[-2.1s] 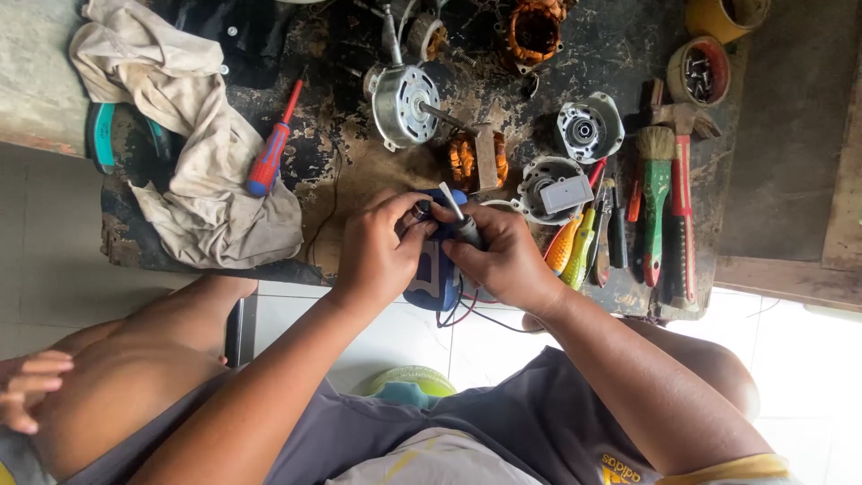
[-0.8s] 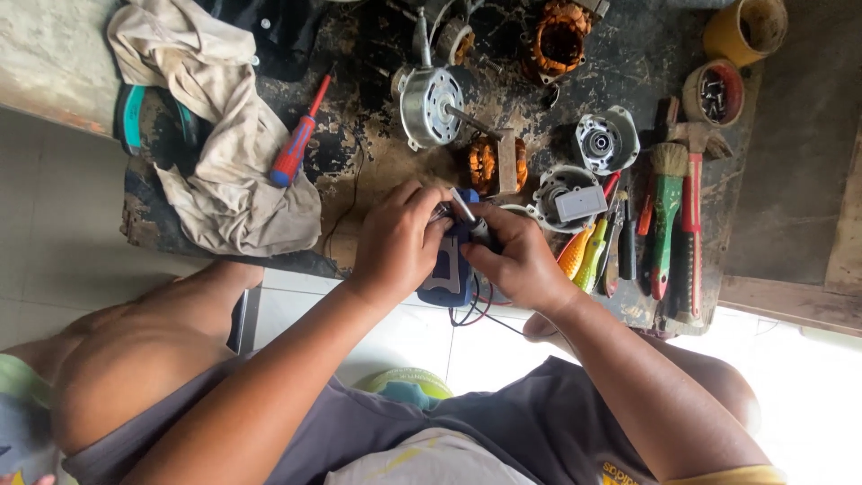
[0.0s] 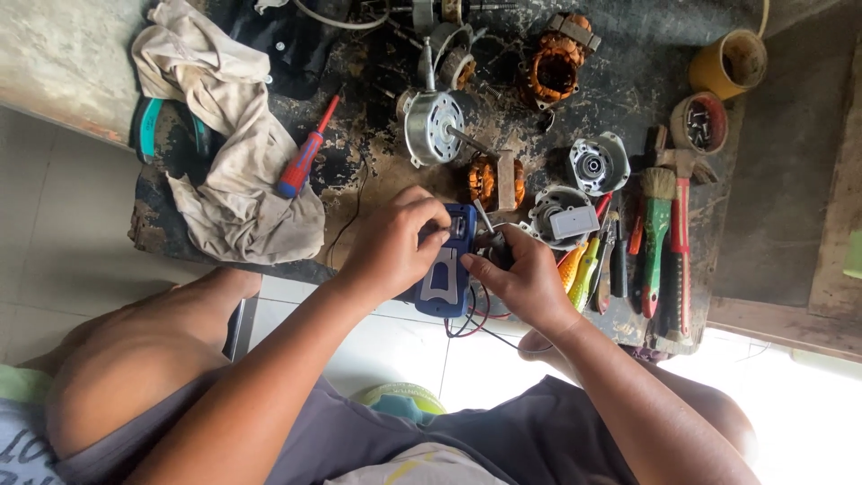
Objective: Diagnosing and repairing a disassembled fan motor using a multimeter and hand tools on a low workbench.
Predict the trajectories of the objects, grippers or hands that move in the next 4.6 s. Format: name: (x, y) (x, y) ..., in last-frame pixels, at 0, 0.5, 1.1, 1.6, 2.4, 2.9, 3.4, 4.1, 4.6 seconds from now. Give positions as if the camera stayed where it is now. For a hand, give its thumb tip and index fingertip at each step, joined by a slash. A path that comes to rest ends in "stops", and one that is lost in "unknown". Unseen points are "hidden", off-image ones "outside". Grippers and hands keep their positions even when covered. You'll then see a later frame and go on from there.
black-handled screwdriver: (496, 242) (483, 239) (486, 237) (488, 242) (538, 188) (549, 168) stops
left hand: (441, 235)/(446, 227) (438, 227)/(444, 219) (447, 233)/(429, 201) (411, 192)/(402, 170) (336, 204)/(337, 206) (332, 189)/(345, 203) (335, 188)/(334, 193) (349, 218)/(344, 208) (333, 196)/(328, 185)
right hand: (461, 261)/(474, 252) (461, 264)/(473, 250) (460, 264)/(473, 252) (458, 268)/(473, 249) (515, 208)/(526, 178) (479, 308)/(466, 303) (405, 318)/(408, 312) (384, 325)/(386, 320) (363, 351)/(357, 331)

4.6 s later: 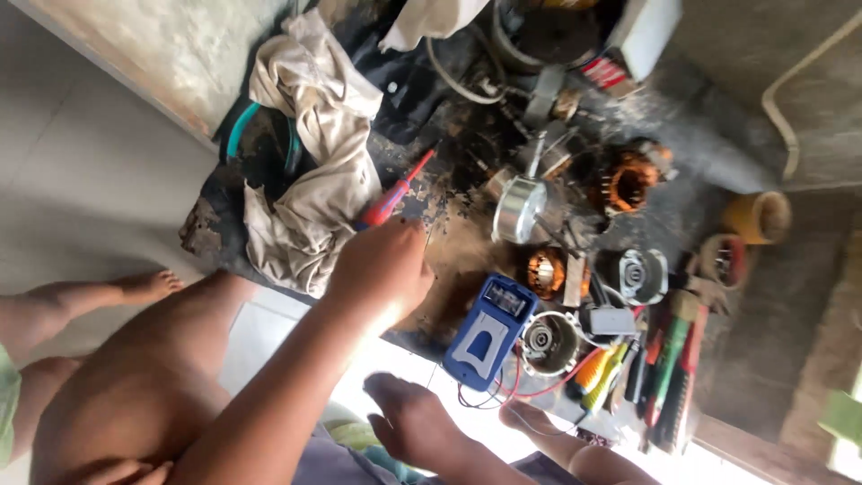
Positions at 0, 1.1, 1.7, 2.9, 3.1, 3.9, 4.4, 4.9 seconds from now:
blue digital multimeter: (489, 331) (489, 331) (501, 353) (486, 333) (503, 335) (511, 358) (506, 367) (496, 360)
grey battery cover: (612, 321) (612, 321) hidden (619, 355) (629, 358) (627, 346) (562, 353) (549, 353)
small battery: (505, 299) (505, 299) (516, 321) (499, 297) (520, 302) (534, 339) (529, 332) hidden
loose red wire: hidden (538, 165) (492, 150) stops
left hand: (414, 267)/(409, 252) (470, 263)/(456, 204) (511, 378)/(510, 321) (539, 324)/(513, 308) (539, 326)/(518, 317) (559, 361)/(543, 327) (553, 360)/(541, 352) (529, 339)/(533, 343)
right hand: (372, 421)/(369, 396) (628, 162)/(635, 164) (573, 335)/(575, 320) (614, 366)/(619, 344) (627, 363)/(626, 342) (626, 365)/(643, 342) (574, 370)/(584, 351) (553, 366)/(564, 349)

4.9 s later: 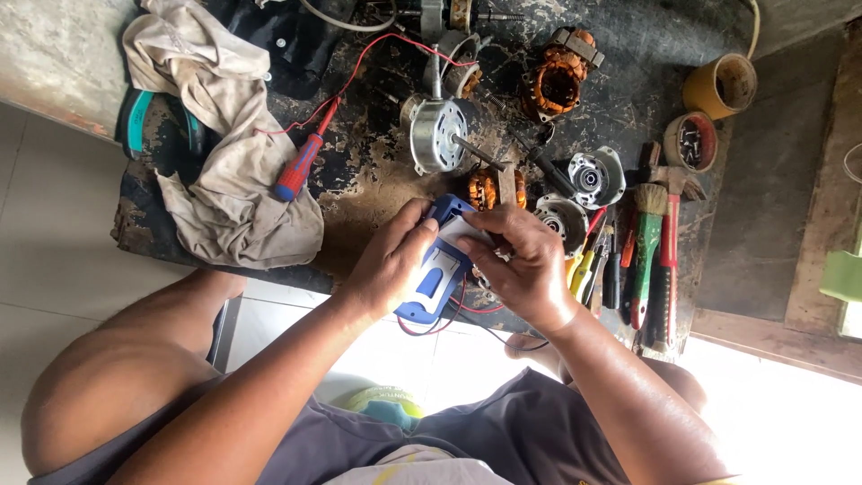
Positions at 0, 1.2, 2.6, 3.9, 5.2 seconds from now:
blue digital multimeter: (436, 261) (454, 250) (414, 215) (386, 178) (351, 212)
red and black test probes: (595, 222) (595, 222) (595, 222) (598, 222) (478, 276)
left hand: (433, 224)/(448, 229) (461, 235)/(455, 190) (401, 183)/(403, 166) (377, 172)/(372, 149) (461, 286)/(445, 260)
right hand: (459, 241)/(462, 222) (463, 245)/(472, 207) (436, 295)/(445, 229) (608, 213)/(610, 191) (486, 270)/(486, 261)

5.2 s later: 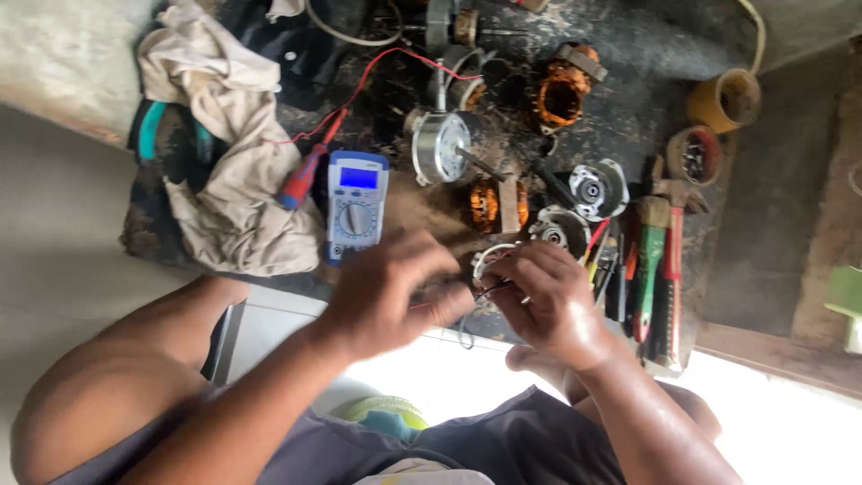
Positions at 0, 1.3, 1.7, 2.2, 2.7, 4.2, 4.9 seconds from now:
red and black test probes: (482, 287) (474, 270) (509, 276) (487, 274) (478, 285) (473, 287) (472, 295)
left hand: (466, 296)/(451, 269) (462, 261)/(486, 230) (485, 283)/(495, 281) (462, 266)/(465, 259) (478, 295)/(473, 268) (466, 291)/(466, 267) (474, 304)/(479, 248)
right hand: (491, 282)/(491, 272) (436, 371)/(444, 368) (529, 292)/(494, 280) (500, 288)/(489, 271) (496, 300)/(480, 284) (499, 298)/(482, 278) (487, 304)/(470, 288)

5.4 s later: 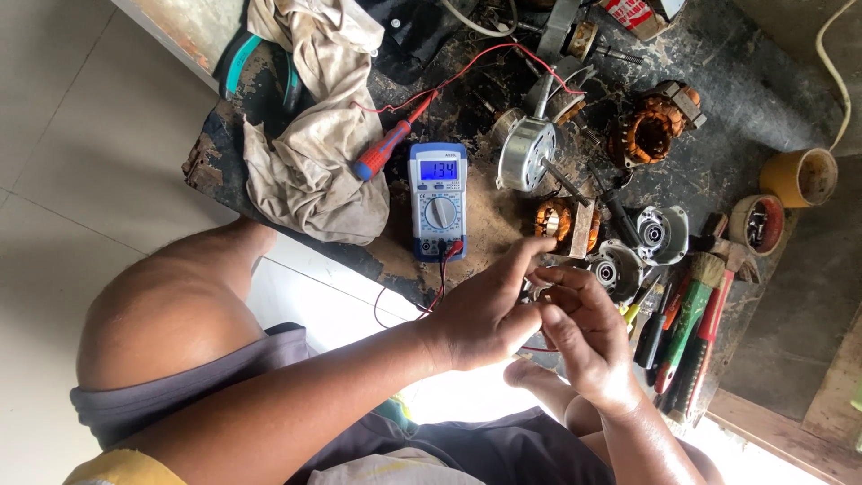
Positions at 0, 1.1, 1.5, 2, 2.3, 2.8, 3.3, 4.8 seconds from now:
blue digital multimeter: (439, 202) (439, 202) (433, 191) (437, 206) (438, 209) (459, 225) (469, 246) (475, 235)
red and black test probes: (536, 296) (626, 294) (703, 292) (663, 281) (647, 292) (660, 304) stops
left hand: (535, 306)/(547, 241) (442, 142)/(448, 115) (435, 190)/(404, 127) (442, 191)/(402, 131) (443, 199)/(412, 144) (461, 205)/(455, 163) (470, 218)/(456, 199) (440, 198)/(434, 186)
right hand: (548, 313)/(536, 276) (644, 280)/(639, 259) (743, 265)/(780, 236) (647, 276)/(679, 245) (649, 280)/(687, 248) (510, 313)/(521, 283) (492, 304)/(498, 266) (510, 292)/(521, 252)

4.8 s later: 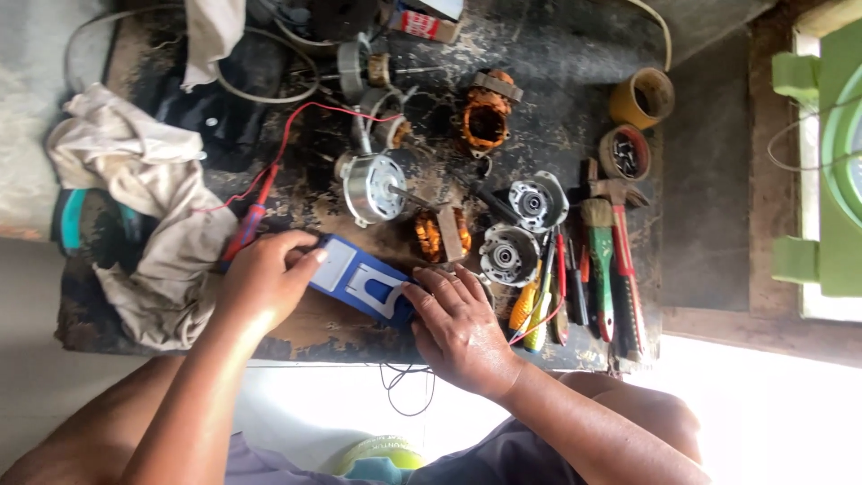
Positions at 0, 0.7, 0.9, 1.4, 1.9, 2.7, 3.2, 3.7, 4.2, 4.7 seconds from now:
blue digital multimeter: (362, 282) (350, 291) (358, 305) (362, 308) (365, 308) (361, 314) stops
grey battery cover: (331, 263) (324, 268) (336, 277) (340, 279) stops
silver motor end housing: (467, 290) (458, 296) (466, 287) (480, 274) (473, 279) hidden hidden hidden hidden hidden
whitish cloth rag: (213, 34) (213, 34) (213, 34) (213, 34) (213, 34) (213, 34) outside outside outside outside
left hand: (322, 260)/(318, 248) (312, 262)/(313, 243) (322, 268)/(327, 252) (328, 268)/(331, 255) (331, 270)/(336, 255) (284, 34)/(276, 57) outside outside (264, 23)/(256, 29) (274, 40)/(282, 50)
right hand: (414, 321)/(401, 283) (459, 335)/(440, 279) (475, 312)/(448, 266) (455, 305)/(453, 279) (443, 290)/(441, 257) (443, 282)/(439, 266) (441, 277)/(438, 260) (444, 280)/(441, 259) (443, 286)/(440, 263) (442, 288)/(439, 265)

